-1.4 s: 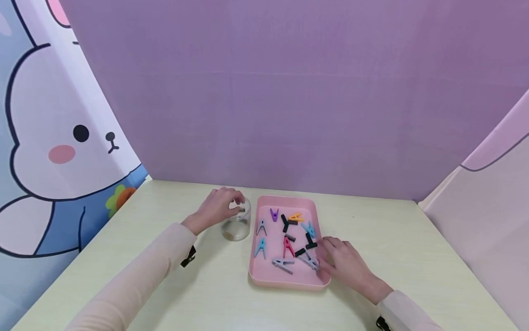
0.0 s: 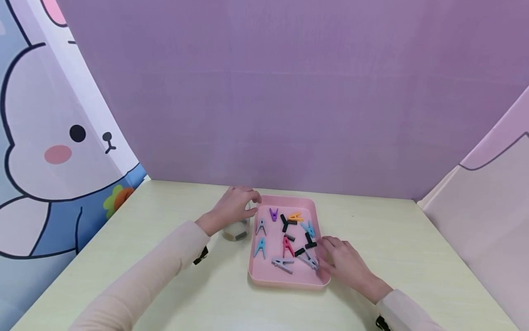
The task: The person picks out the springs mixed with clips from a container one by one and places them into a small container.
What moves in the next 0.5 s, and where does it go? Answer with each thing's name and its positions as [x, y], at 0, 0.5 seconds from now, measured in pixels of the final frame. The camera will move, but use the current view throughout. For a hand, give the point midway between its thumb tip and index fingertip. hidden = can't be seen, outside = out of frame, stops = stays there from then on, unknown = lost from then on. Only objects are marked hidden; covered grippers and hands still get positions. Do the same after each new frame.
left hand: [257, 207] [273, 222]

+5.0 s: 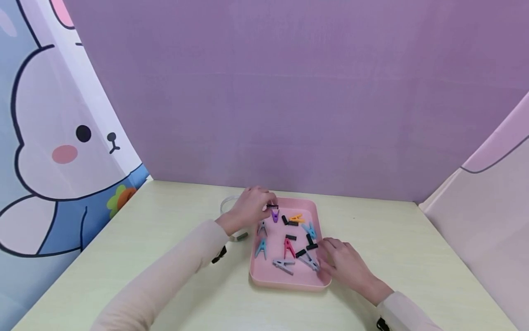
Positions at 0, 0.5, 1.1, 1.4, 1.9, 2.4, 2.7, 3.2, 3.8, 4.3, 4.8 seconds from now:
small black spring: [272, 207] [252, 202] [241, 204] [237, 204] [241, 221] hidden hidden hidden hidden hidden hidden
left hand: [272, 209] [252, 205] [239, 207] [238, 206] [239, 206] [243, 205] [251, 205] [269, 216] [284, 231] [287, 232] [288, 234]

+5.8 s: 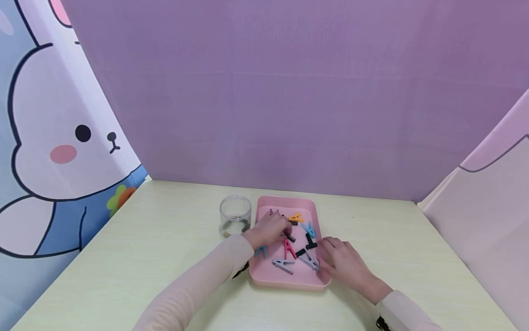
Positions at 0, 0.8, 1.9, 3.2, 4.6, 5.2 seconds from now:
small black spring: [291, 238] [289, 228] [255, 202] [240, 210] hidden hidden
left hand: [287, 238] [285, 229] [250, 204] [238, 209] [264, 208] [279, 220]

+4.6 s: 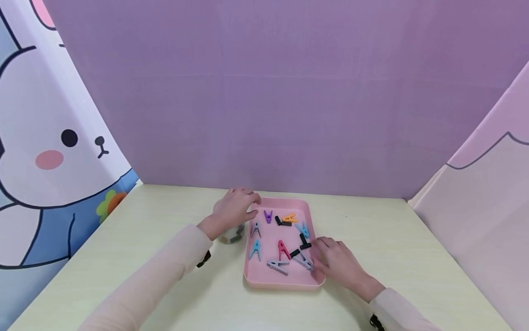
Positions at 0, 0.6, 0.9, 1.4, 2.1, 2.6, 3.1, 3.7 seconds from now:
left hand: [257, 209] [272, 221] stops

